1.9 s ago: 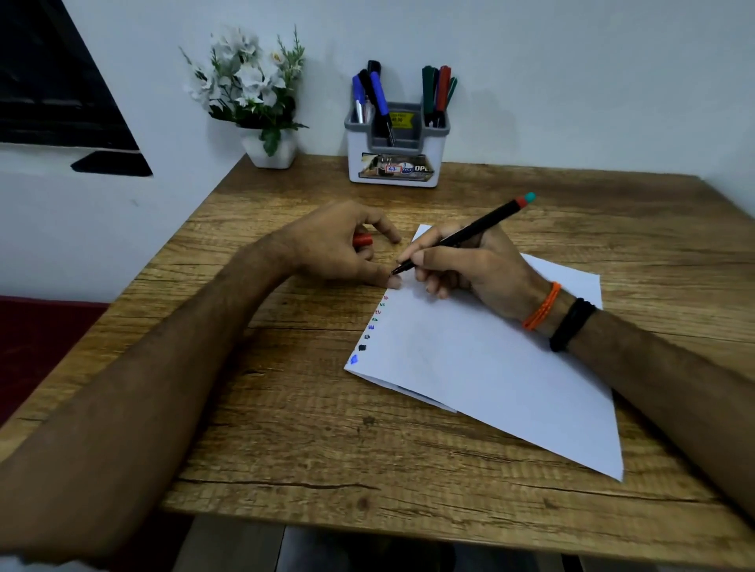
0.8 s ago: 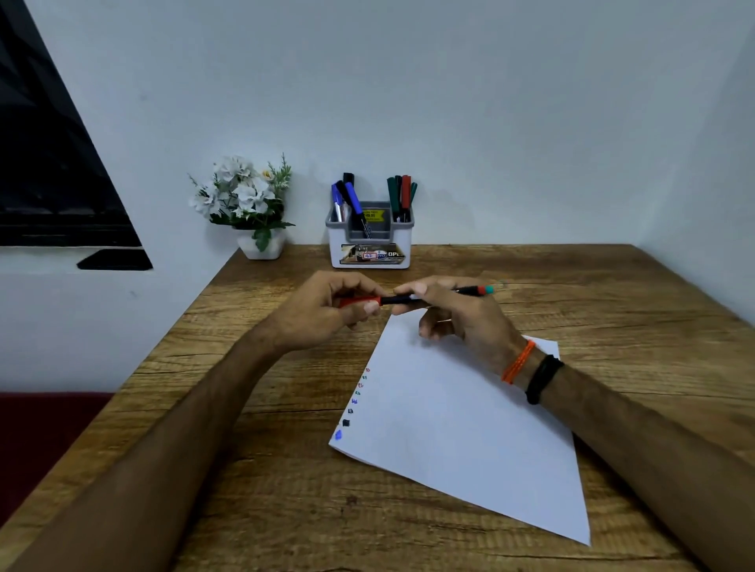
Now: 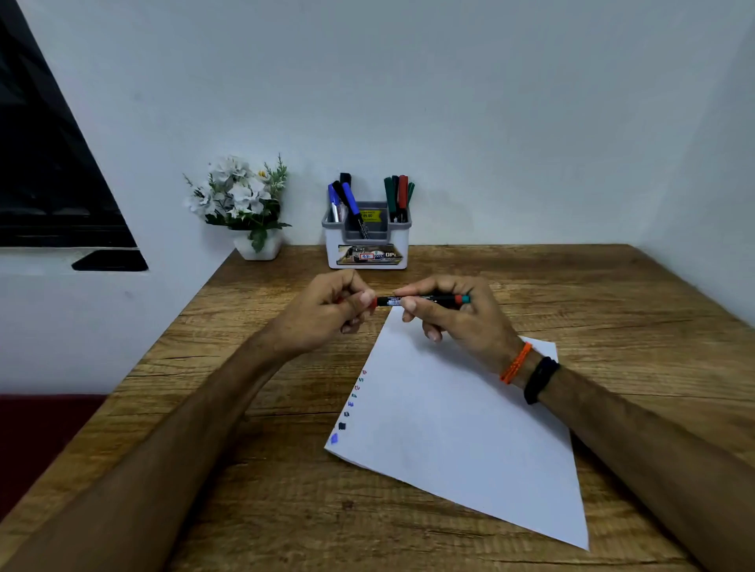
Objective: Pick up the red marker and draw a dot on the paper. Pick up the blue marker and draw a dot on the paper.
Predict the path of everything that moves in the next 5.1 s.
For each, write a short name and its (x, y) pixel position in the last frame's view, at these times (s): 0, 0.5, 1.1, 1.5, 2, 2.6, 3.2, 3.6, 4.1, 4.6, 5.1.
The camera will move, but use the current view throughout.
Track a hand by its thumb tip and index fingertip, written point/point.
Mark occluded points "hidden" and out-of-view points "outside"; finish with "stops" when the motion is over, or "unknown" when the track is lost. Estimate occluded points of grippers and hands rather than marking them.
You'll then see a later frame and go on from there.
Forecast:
red marker: (407, 301) (402, 293) (389, 293) (394, 286) (403, 178) (399, 209) hidden hidden hidden (402, 210) (402, 210)
blue marker: (355, 212) (355, 212) (355, 212) (355, 212) (355, 212) (355, 212) (355, 212) (354, 205) (361, 170) (409, 296) (391, 292)
red marker cap: (370, 302) (352, 291) (382, 246) (390, 244) (408, 146) (400, 192) hidden hidden hidden (404, 192) (404, 192)
blue marker cap: (350, 198) (350, 198) (350, 198) (350, 198) (350, 198) (350, 198) (350, 198) (348, 192) (370, 132) (374, 263) (355, 281)
left hand: (368, 295)/(369, 307) (372, 292)/(374, 291) (390, 270)/(358, 233) (376, 264)/(365, 252) (377, 303)/(356, 282) (377, 303)/(356, 282) (378, 303)/(357, 283) (377, 303)/(355, 284) (377, 303)/(357, 283) (365, 284)/(360, 274) (353, 278)/(352, 275)
right hand: (407, 299)/(399, 293) (409, 287)/(399, 281) (386, 322)/(391, 214) (384, 316)/(396, 210) (394, 208)/(416, 119) (400, 213)/(401, 177) (380, 191)/(383, 169) (350, 201)/(361, 193) (361, 150)/(368, 159) (385, 266)/(380, 284) (386, 293)/(385, 292)

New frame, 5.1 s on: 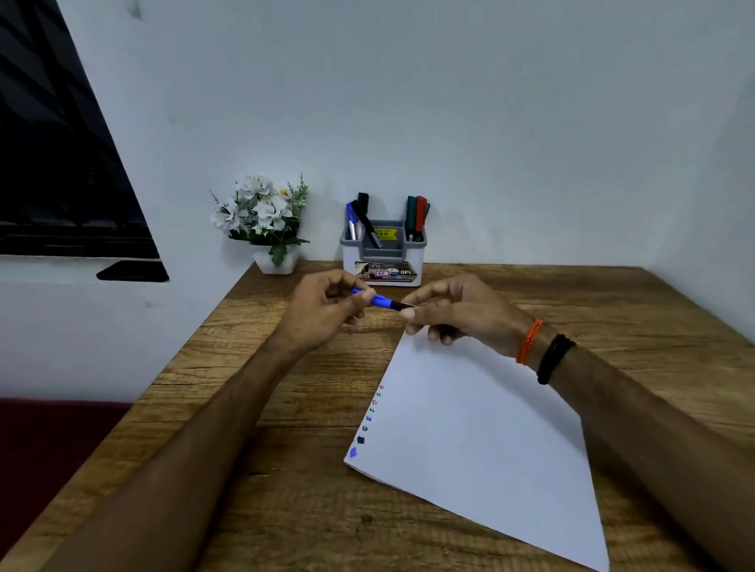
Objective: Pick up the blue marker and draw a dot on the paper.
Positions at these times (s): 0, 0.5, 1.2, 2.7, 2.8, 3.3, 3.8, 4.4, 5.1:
blue marker: (408, 310) (419, 307) (425, 308) (438, 338) stops
blue marker cap: (374, 298) (374, 322) (377, 325) (356, 336) stops
left hand: (372, 295)/(371, 292) (400, 322)/(403, 323) (409, 319)/(410, 334) (390, 361)/(384, 330) stops
right hand: (405, 311)/(403, 309) (399, 311)/(402, 312) (398, 308)/(419, 316) (398, 365)/(391, 369) stops

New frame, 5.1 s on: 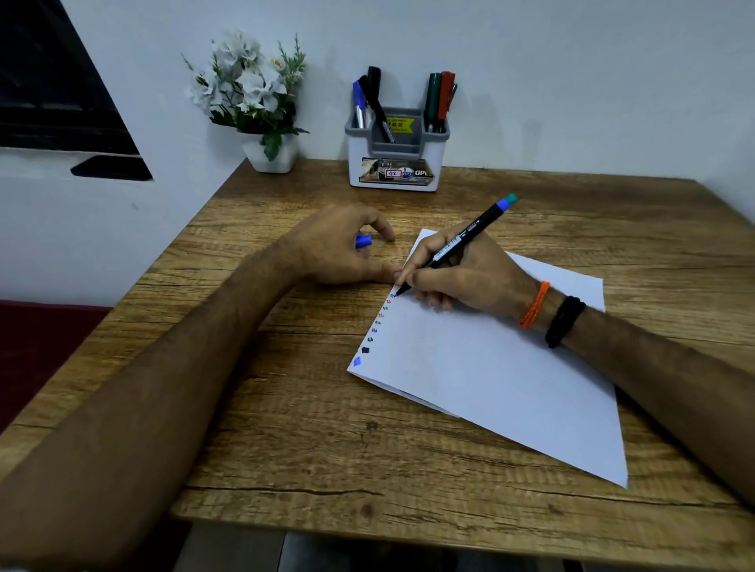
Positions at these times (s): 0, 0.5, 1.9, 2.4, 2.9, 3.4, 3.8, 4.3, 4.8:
blue marker: (457, 244) (484, 218) (438, 213) (443, 218) (420, 188) (430, 185) (445, 140) (456, 45) (449, 38)
blue marker cap: (363, 241) (363, 231) (375, 210) (383, 216) (373, 151) (413, 142) (437, 104) (463, 17) (459, 7)
left hand: (402, 270)/(394, 236) (402, 247)/(393, 225) (403, 203)/(402, 214) (409, 213)/(409, 219) (396, 166)/(366, 139) (428, 164)/(385, 123) (404, 196)/(378, 182) (400, 219)/(379, 200) (399, 218)/(378, 200)
right hand: (410, 277)/(403, 281) (436, 221)/(412, 232) (434, 218)/(441, 219) (434, 222)/(445, 223) (421, 217)/(430, 172) (404, 228)/(423, 91) (417, 176)/(446, 59) (435, 87)/outside (429, 72)/outside

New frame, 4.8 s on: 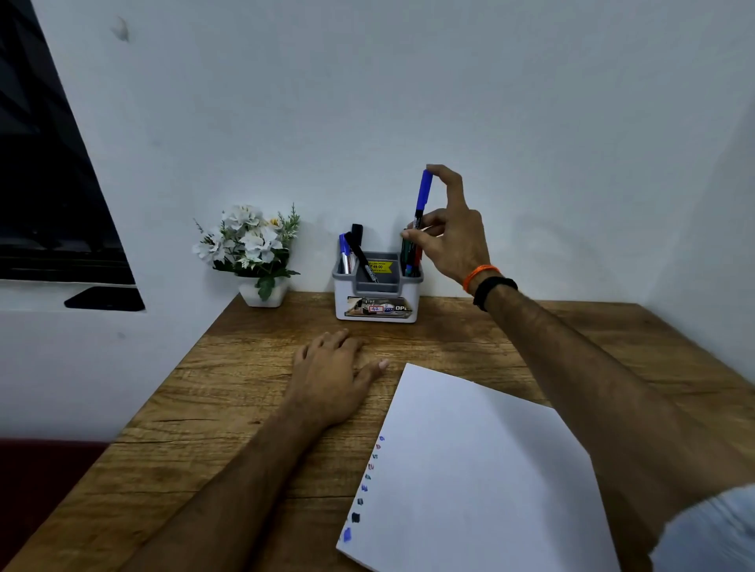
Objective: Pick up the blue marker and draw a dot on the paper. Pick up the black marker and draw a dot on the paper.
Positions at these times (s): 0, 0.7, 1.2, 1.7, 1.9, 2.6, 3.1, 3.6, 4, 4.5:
blue marker: (418, 222) (406, 260) stops
black marker: (363, 261) (363, 261) (363, 261) (358, 252) (360, 244) (438, 366) (425, 357) (431, 363) (430, 374) (435, 375)
blue marker cap: (423, 190) (406, 246) stops
black marker cap: (354, 244) (354, 244) (354, 244) (351, 242) (356, 236) (400, 336) (389, 355) (379, 368) (384, 383) (382, 385)
left hand: (384, 356)/(363, 335) (385, 358)/(363, 336) (384, 356)/(364, 335) (384, 356)/(362, 335) (385, 356)/(361, 335) (392, 360)/(387, 324) (374, 353)/(377, 349) (402, 378)/(398, 366) (419, 383)/(411, 404) (424, 400)/(422, 381)
right hand: (403, 234)/(431, 169) (406, 263)/(410, 234) (387, 246)/(389, 226) (352, 252)/(364, 243) (355, 244)/(364, 243) (412, 333)/(407, 346) (432, 361)/(422, 352) (425, 359)/(423, 364) (411, 376)/(425, 385) (426, 367)/(422, 371)

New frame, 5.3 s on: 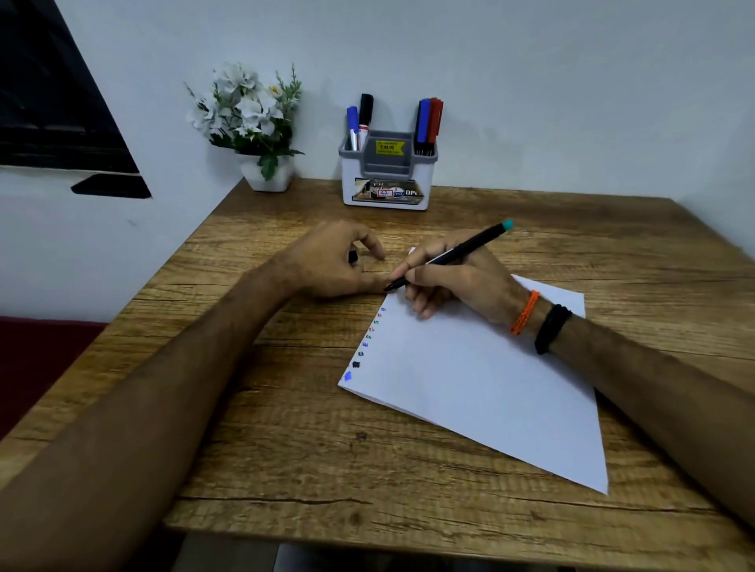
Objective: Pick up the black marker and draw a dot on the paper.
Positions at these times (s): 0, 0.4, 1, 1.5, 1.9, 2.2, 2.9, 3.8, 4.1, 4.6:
black marker: (451, 256) (446, 255) (446, 258) (445, 257) (446, 256) (446, 256) (446, 254) (469, 222) (466, 222) (430, 231)
black marker cap: (353, 256) (352, 256) (352, 257) (352, 257) (352, 257) (352, 257) (352, 256) (373, 235) (369, 229) (376, 228)
left hand: (393, 282)/(385, 257) (396, 285)/(386, 257) (397, 285)/(387, 258) (397, 284)/(387, 257) (397, 286)/(387, 257) (397, 285)/(386, 257) (396, 285)/(386, 257) (382, 243)/(394, 233) (384, 238)/(391, 224) (394, 232)/(399, 224)
right hand: (409, 276)/(395, 278) (404, 280)/(396, 284) (405, 284)/(393, 287) (404, 283)/(394, 286) (405, 282)/(396, 287) (404, 283)/(396, 288) (405, 280)/(398, 286) (438, 220)/(428, 222) (459, 210)/(428, 215) (439, 220)/(422, 221)

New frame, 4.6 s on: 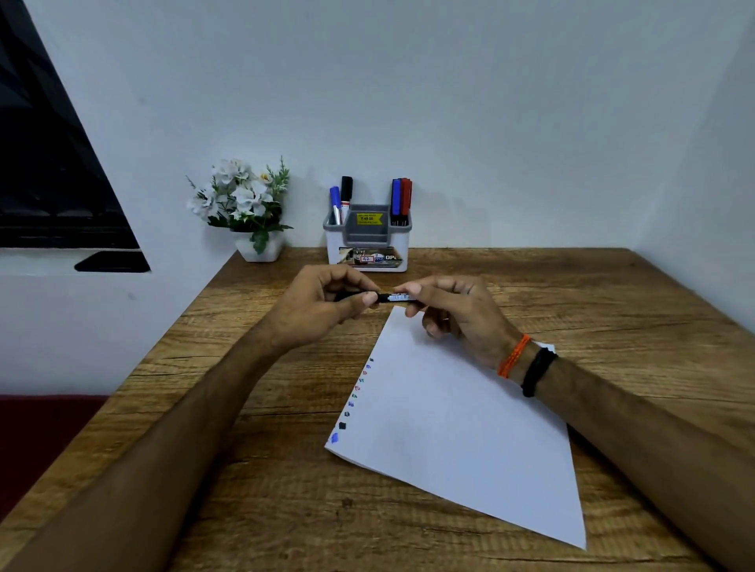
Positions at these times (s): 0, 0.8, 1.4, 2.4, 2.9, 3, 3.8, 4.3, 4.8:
black marker: (405, 297) (403, 301) (402, 295) (396, 280) (412, 189) (408, 177) (394, 212) stops
black marker cap: (356, 296) (359, 299) (356, 292) (393, 244) (415, 154) (414, 141) (394, 194) stops
left hand: (373, 299)/(377, 292) (376, 292)/(377, 303) (377, 287)/(380, 294) (393, 278)/(369, 249) (372, 305)/(350, 289) stops
right hand: (411, 288)/(397, 288) (407, 296)/(406, 299) (404, 293)/(406, 298) (389, 297)/(389, 206) (402, 212)/(419, 127) (401, 198)/(417, 117) (388, 208)/(394, 178) (397, 217)/(396, 180) (411, 231)/(415, 188)

